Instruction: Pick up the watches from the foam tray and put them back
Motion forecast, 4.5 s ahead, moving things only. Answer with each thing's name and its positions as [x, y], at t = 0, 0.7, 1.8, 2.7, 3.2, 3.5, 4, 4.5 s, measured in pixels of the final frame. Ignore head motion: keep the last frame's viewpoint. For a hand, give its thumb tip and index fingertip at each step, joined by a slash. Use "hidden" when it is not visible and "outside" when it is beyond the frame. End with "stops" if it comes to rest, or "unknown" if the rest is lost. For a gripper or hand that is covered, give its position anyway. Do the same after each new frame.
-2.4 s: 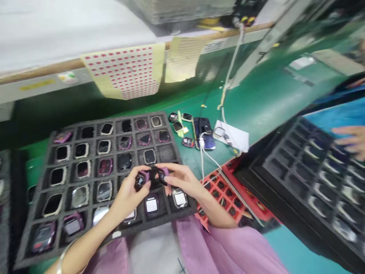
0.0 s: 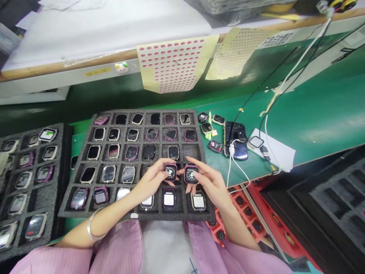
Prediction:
purple smartwatch: [170, 172] [164, 174] [166, 165] [166, 167] [164, 165] [164, 165] [169, 163] [168, 164]
purple smartwatch: [191, 174] [186, 176] [183, 168] [183, 169] [183, 169] [183, 169] [188, 166] [188, 168]
left hand: [170, 172]/[176, 162] [171, 177]/[172, 169] [172, 169]/[172, 162] [171, 171]/[173, 164] [171, 169]/[172, 162] [172, 168]/[171, 161] [169, 162]/[174, 153] [168, 167]/[173, 154]
right hand: [193, 172]/[186, 157] [188, 178]/[181, 164] [184, 171]/[177, 158] [182, 172]/[176, 158] [183, 172]/[177, 157] [183, 172]/[176, 158] [191, 165]/[185, 153] [191, 165]/[185, 153]

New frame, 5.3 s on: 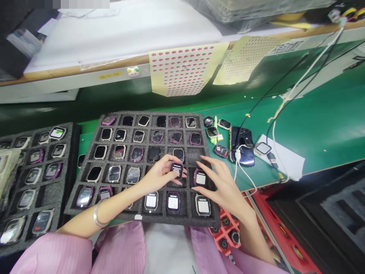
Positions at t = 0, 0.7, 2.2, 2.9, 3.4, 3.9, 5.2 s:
purple smartwatch: [177, 170] [179, 173] hidden [152, 161] [153, 164] [155, 161] [155, 159]
purple smartwatch: [200, 177] [210, 172] stops
left hand: [182, 172]/[180, 163] [186, 189]/[183, 165] unknown
right hand: [196, 185]/[196, 163] [209, 183]/[211, 164] [170, 166]/[166, 153] [172, 160]/[162, 149] [166, 167]/[158, 155] [167, 164]/[160, 153] [169, 164]/[161, 149]

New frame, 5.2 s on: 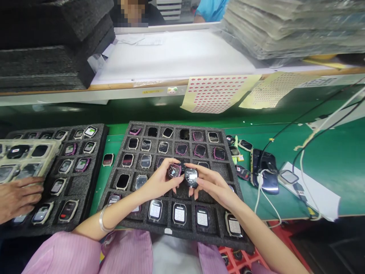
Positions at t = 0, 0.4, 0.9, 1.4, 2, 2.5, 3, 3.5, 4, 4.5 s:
purple smartwatch: [174, 171] [177, 173] [176, 174] [177, 176] [179, 177] [183, 182] [187, 199] stops
purple smartwatch: [191, 176] [197, 176] [197, 176] [200, 188] [205, 189] [207, 194] [207, 194] [207, 194] hidden hidden
silver smartwatch: [141, 182] [141, 182] [141, 182] [141, 182] [141, 182] [141, 182] [143, 186] [146, 191] [148, 179] [160, 176]
silver smartwatch: hidden hidden hidden hidden hidden hidden [163, 196] [160, 195] [176, 181] [183, 183]
left hand: [182, 177]/[180, 165] [176, 178]/[181, 166] [178, 176]/[181, 166] [182, 177]/[182, 168] [187, 177]/[183, 170] [190, 197]/[188, 176] [165, 193]/[165, 184] [148, 190]/[146, 184] [151, 181]/[151, 176] [169, 179]/[167, 167]
right hand: [195, 179]/[185, 163] [197, 175]/[191, 159] [197, 176]/[191, 160] [201, 197]/[194, 173] [204, 209]/[198, 201] [191, 207]/[192, 205] [188, 210]/[196, 211] [161, 198]/[165, 191] [174, 189]/[173, 179] [185, 184]/[174, 170]

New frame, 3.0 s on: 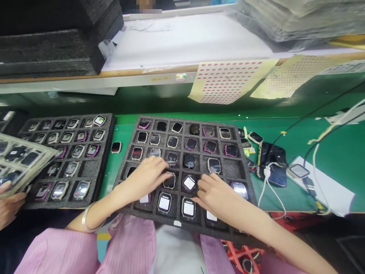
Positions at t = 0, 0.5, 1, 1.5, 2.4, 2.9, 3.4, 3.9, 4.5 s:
silver smartwatch: [150, 172] [152, 177] [156, 165] [168, 163] [163, 165] [162, 163] [161, 162] [160, 161] [163, 158]
silver smartwatch: [169, 181] [166, 180] [183, 165] [190, 168] [178, 165] [178, 166] [177, 166] [177, 166] [178, 163]
left hand: [172, 178]/[171, 171] [155, 176]/[153, 171] [158, 166]/[158, 162] [175, 165]/[174, 156] [169, 169]/[173, 160] [167, 169]/[171, 159] [167, 167]/[171, 158] [166, 166]/[169, 156] [169, 166]/[169, 149]
right hand: [193, 196]/[201, 198] [167, 184]/[171, 178] [181, 173]/[179, 165] [191, 169]/[181, 157] [181, 167]/[172, 158] [180, 169]/[171, 159] [179, 170]/[171, 158] [179, 170]/[172, 158] [182, 165]/[174, 153]

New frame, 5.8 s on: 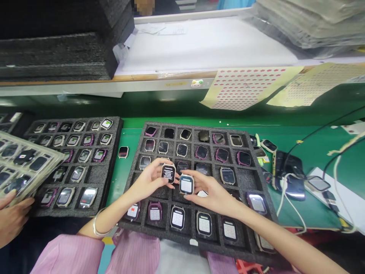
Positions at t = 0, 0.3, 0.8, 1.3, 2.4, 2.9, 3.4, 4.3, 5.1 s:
silver smartwatch: [168, 174] [165, 175] [163, 175] [128, 165] [147, 176] [147, 177] stops
silver smartwatch: hidden hidden hidden [138, 185] [161, 178] [161, 181] [162, 182] [163, 183] [165, 181]
left hand: [172, 178]/[173, 165] [171, 175]/[171, 166] [171, 186]/[169, 168] [133, 166]/[134, 155] [155, 180]/[157, 168] [154, 181]/[157, 170] [153, 181]/[156, 170] [152, 180]/[155, 169] [146, 179]/[153, 166]
right hand: [185, 197]/[179, 171] [186, 201]/[179, 181] [193, 188]/[184, 182] [136, 185]/[135, 179] [163, 180]/[158, 166] [161, 183]/[155, 171] [161, 185]/[155, 173] [160, 186]/[155, 173] [164, 179]/[158, 165]

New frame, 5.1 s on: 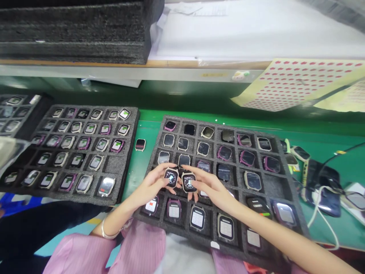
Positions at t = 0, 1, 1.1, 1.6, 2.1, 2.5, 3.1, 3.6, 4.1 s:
silver smartwatch: [171, 177] [159, 175] [158, 176] [158, 175] [159, 174] [160, 180] [163, 183] stops
silver smartwatch: [189, 182] [179, 185] stops
silver smartwatch: [184, 161] [184, 161] [184, 161] [182, 163] [184, 166] [220, 169] [223, 171] [217, 169] [220, 172]
left hand: [172, 178]/[177, 165] [163, 179]/[165, 164] [162, 178]/[164, 164] [165, 175]/[164, 166] [166, 183]/[165, 164] [169, 193]/[170, 169] [209, 223]/[211, 186] [182, 182]/[182, 160] [169, 161]/[164, 158]
right hand: [190, 180]/[181, 164] [178, 196]/[172, 173] [178, 194]/[171, 174] [184, 162]/[181, 158] [183, 167]/[182, 165] [217, 170]/[214, 164] [213, 192]/[212, 166] [203, 190]/[208, 163] [219, 178]/[213, 165]

